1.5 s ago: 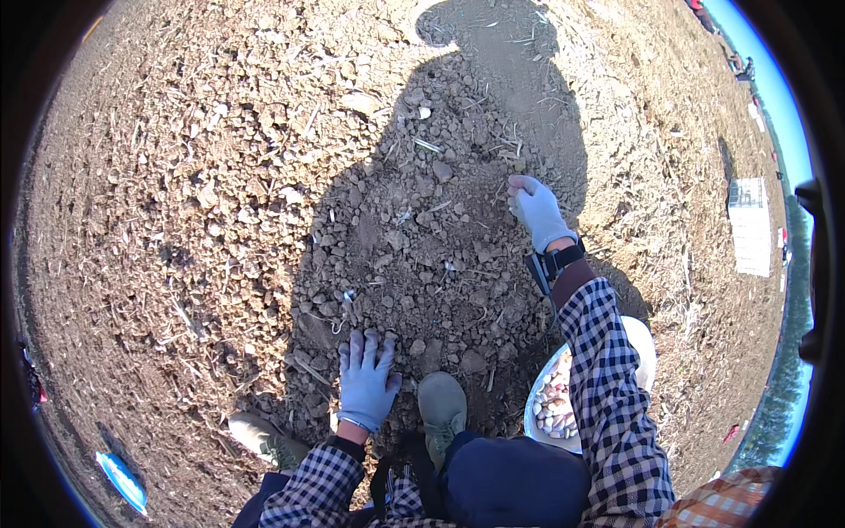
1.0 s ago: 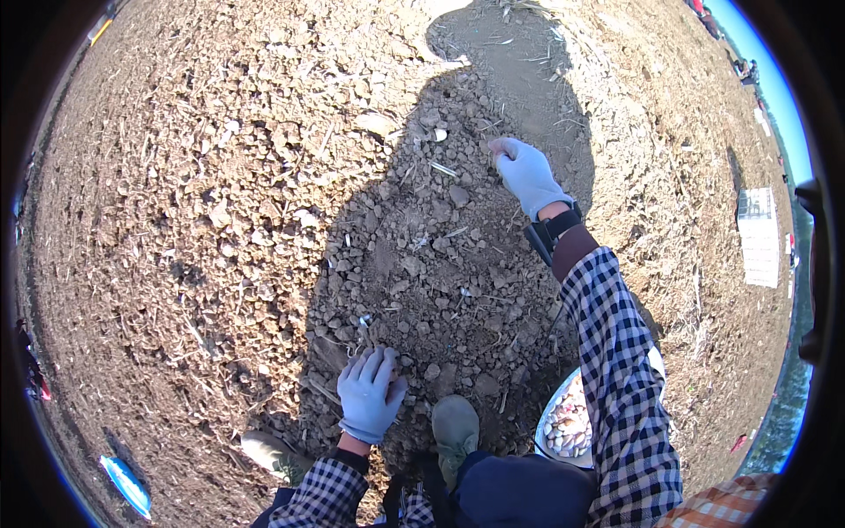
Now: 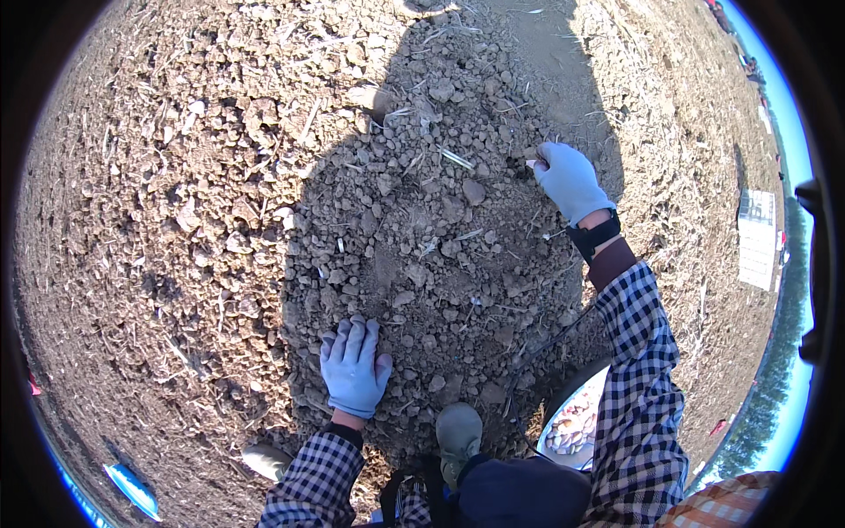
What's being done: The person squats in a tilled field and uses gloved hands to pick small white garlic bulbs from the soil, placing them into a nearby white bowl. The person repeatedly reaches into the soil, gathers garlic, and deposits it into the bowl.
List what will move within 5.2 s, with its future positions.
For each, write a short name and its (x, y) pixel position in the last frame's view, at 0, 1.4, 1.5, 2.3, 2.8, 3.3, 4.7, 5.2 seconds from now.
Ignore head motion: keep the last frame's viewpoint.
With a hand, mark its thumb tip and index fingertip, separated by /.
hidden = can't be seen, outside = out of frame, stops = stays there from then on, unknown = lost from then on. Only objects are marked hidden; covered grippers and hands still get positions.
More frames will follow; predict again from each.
handful of garlic cloves: hidden hidden (580, 360) (555, 423) (461, 389) (371, 345) (374, 303) (365, 302)
white garlic clove: hidden hidden hidden hidden (545, 320) (426, 168) (411, 187) (411, 187)
left hand: (385, 354)/(372, 322) (396, 372)/(384, 346) (401, 386)/(392, 362) (456, 410)/(490, 391) (436, 344)/(473, 361) (348, 309)/(370, 337) (344, 272)/(377, 268) (334, 264)/(363, 271)
right hand: (530, 156)/(537, 157) (578, 375)/(602, 357) (563, 371)/(585, 354) (577, 401)/(554, 399) (557, 280)/(522, 303) (440, 154)/(437, 149) (394, 303)/(393, 294) (482, 148)/(483, 141)

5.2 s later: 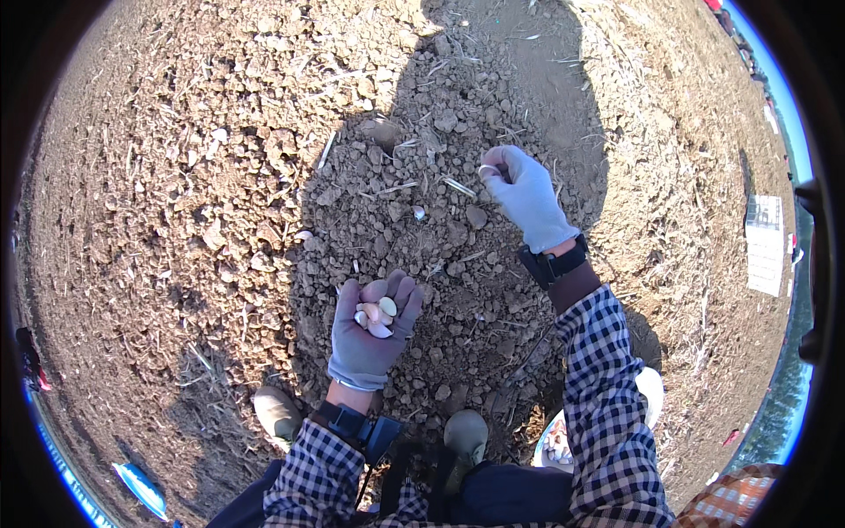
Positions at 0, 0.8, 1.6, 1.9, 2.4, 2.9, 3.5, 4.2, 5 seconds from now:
handful of garlic cloves: (376, 317) (381, 304) (371, 313) (380, 326) (382, 322) (356, 314) (347, 310) (361, 317) hidden
pale garlic clove: (487, 170) hidden (457, 91) stops
white garlic clove: (387, 305) (393, 293) (457, 154) (470, 94) hidden hidden hidden hidden hidden
pinkish garlic clove: hidden hidden hidden hidden hidden (361, 304) (361, 290) (361, 273) (355, 283)
curved white garlic clove: hidden hidden hidden hidden hidden hidden (340, 302) (329, 277) (329, 277)
left hand: (349, 283)/(375, 290) (352, 275)/(385, 262) (342, 283)/(377, 274) (355, 296)/(389, 294) (360, 296)/(393, 289) (330, 287)/(363, 272) (311, 283)/(349, 260) (343, 276)/(370, 273) (357, 284)/(372, 281)
right hand: (482, 176)/(483, 170) (491, 136)/(491, 137) (455, 157)/(448, 154) (478, 85)/(477, 83) (468, 94)/(480, 94) (444, 104)/(446, 96) (347, 277)/(342, 255) (362, 272)/(359, 265) (373, 298)/(357, 279)

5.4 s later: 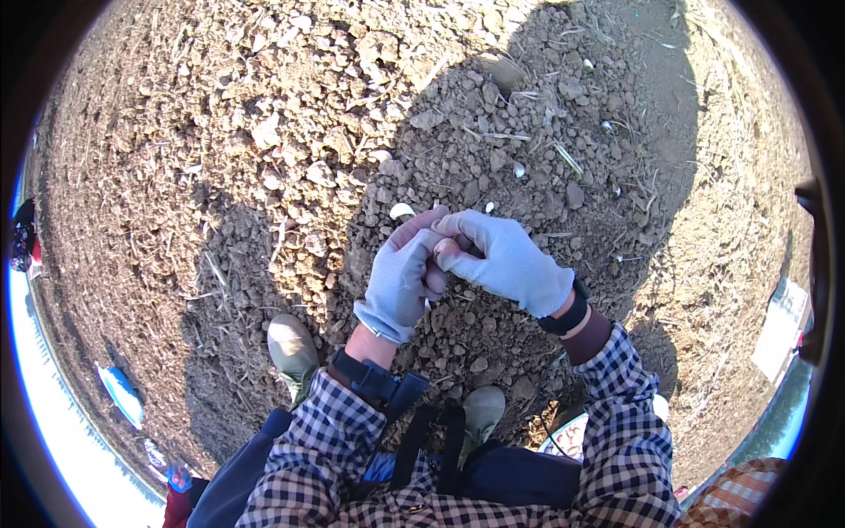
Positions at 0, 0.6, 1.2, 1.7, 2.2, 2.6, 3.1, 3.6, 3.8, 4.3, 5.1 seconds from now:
pinkish garlic clove: (440, 247) (521, 97) hidden hidden hidden hidden hidden hidden hidden hidden hidden
curved white garlic clove: (401, 210) (401, 210) (401, 210) (401, 210) (381, 157) (383, 156) hidden hidden hidden hidden hidden
left hand: (433, 227)/(445, 214) (429, 220)/(448, 230) (433, 234)/(452, 241) (415, 241)/(440, 246) (269, 210)/(301, 202) (26, 255)/(51, 222) (32, 273)/(47, 244) (204, 217)/(226, 219) (241, 210)/(261, 213) (256, 208)/(274, 217) (262, 205)/(279, 213)
right hand: (444, 250)/(435, 236) (516, 101)/(518, 94) (513, 98)/(514, 93) (473, 116)/(477, 112) (403, 185)/(409, 175) (407, 167)/(405, 161) (368, 113)/(369, 110) (283, 95)/(281, 90) (301, 96)/(305, 95) (297, 101)/(310, 98) (293, 98)/(295, 92)

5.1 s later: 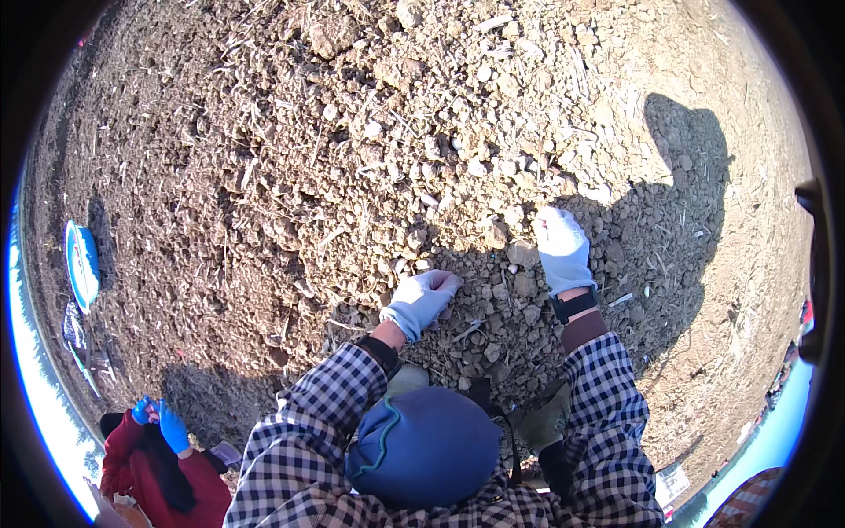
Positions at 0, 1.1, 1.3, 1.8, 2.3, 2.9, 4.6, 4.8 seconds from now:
left hand: (459, 280)/(455, 286) (383, 147)/(377, 138) (375, 132)/(370, 129) (370, 136)/(358, 135) (398, 150)/(394, 158) (395, 166)/(385, 175) (416, 159)/(424, 168) (493, 199)/(491, 181)
right hand: (540, 220)/(542, 215) (539, 216)/(538, 210) (537, 225)/(537, 214) (527, 217)/(534, 215) (525, 169)/(523, 157) (482, 83)/(487, 83) (473, 183)/(461, 176) (503, 199)/(483, 195)

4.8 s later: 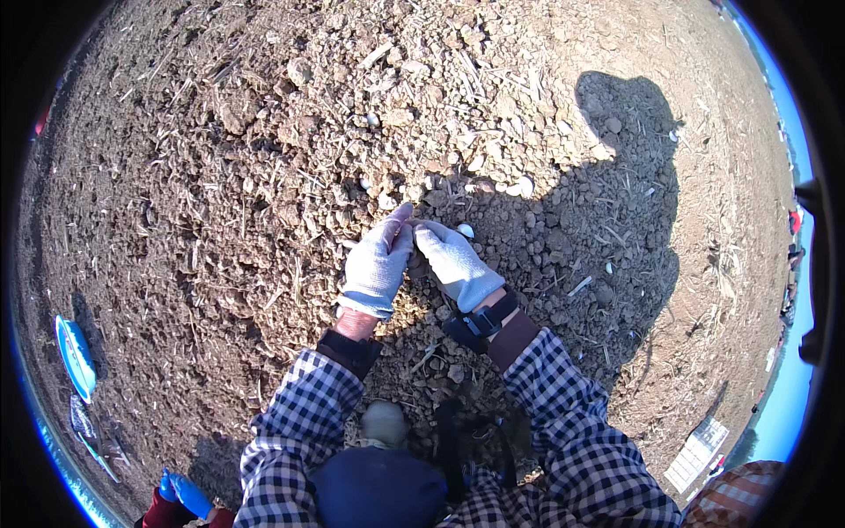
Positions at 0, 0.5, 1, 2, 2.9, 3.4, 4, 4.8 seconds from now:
left hand: (407, 227)/(404, 210) (415, 279)/(414, 264) (420, 280)/(416, 265) (419, 275)/(415, 260) (415, 275)/(411, 259) (415, 276)/(410, 260) (416, 277)/(411, 261) (414, 282)/(409, 267)
right hand: (418, 224)/(399, 226) (481, 163)/(485, 163) (465, 162)/(473, 166) (456, 226)/(456, 221) (551, 210)/(560, 210) (545, 206)/(549, 204) (495, 192)/(501, 181) (553, 155)/(552, 154)

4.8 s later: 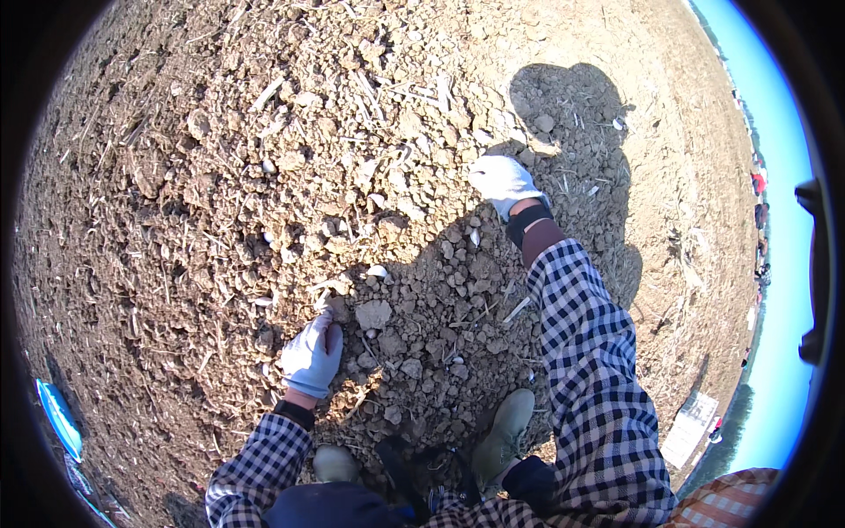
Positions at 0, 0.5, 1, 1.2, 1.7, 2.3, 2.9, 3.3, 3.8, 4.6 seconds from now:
pale garlic clove: hidden hidden hidden hidden hidden hidden (319, 304) (326, 347) (344, 308) hidden
left hand: (336, 328)/(328, 314) (335, 331)/(327, 319) (335, 332)/(326, 320) (335, 333)/(327, 321) (337, 331)/(328, 321) (321, 309)/(330, 304) (264, 286)/(317, 260) (253, 287)/(284, 289) (275, 280)/(308, 285) (307, 268)/(332, 284)
right hand: (476, 168)/(476, 166) (482, 127)/(477, 118) (471, 126)/(476, 128) (475, 123)/(480, 125) (479, 120)/(482, 124) (396, 215)/(392, 207) (337, 324)/(330, 305) (357, 344)/(358, 335) (350, 323)/(349, 314) (382, 136)/(400, 142)

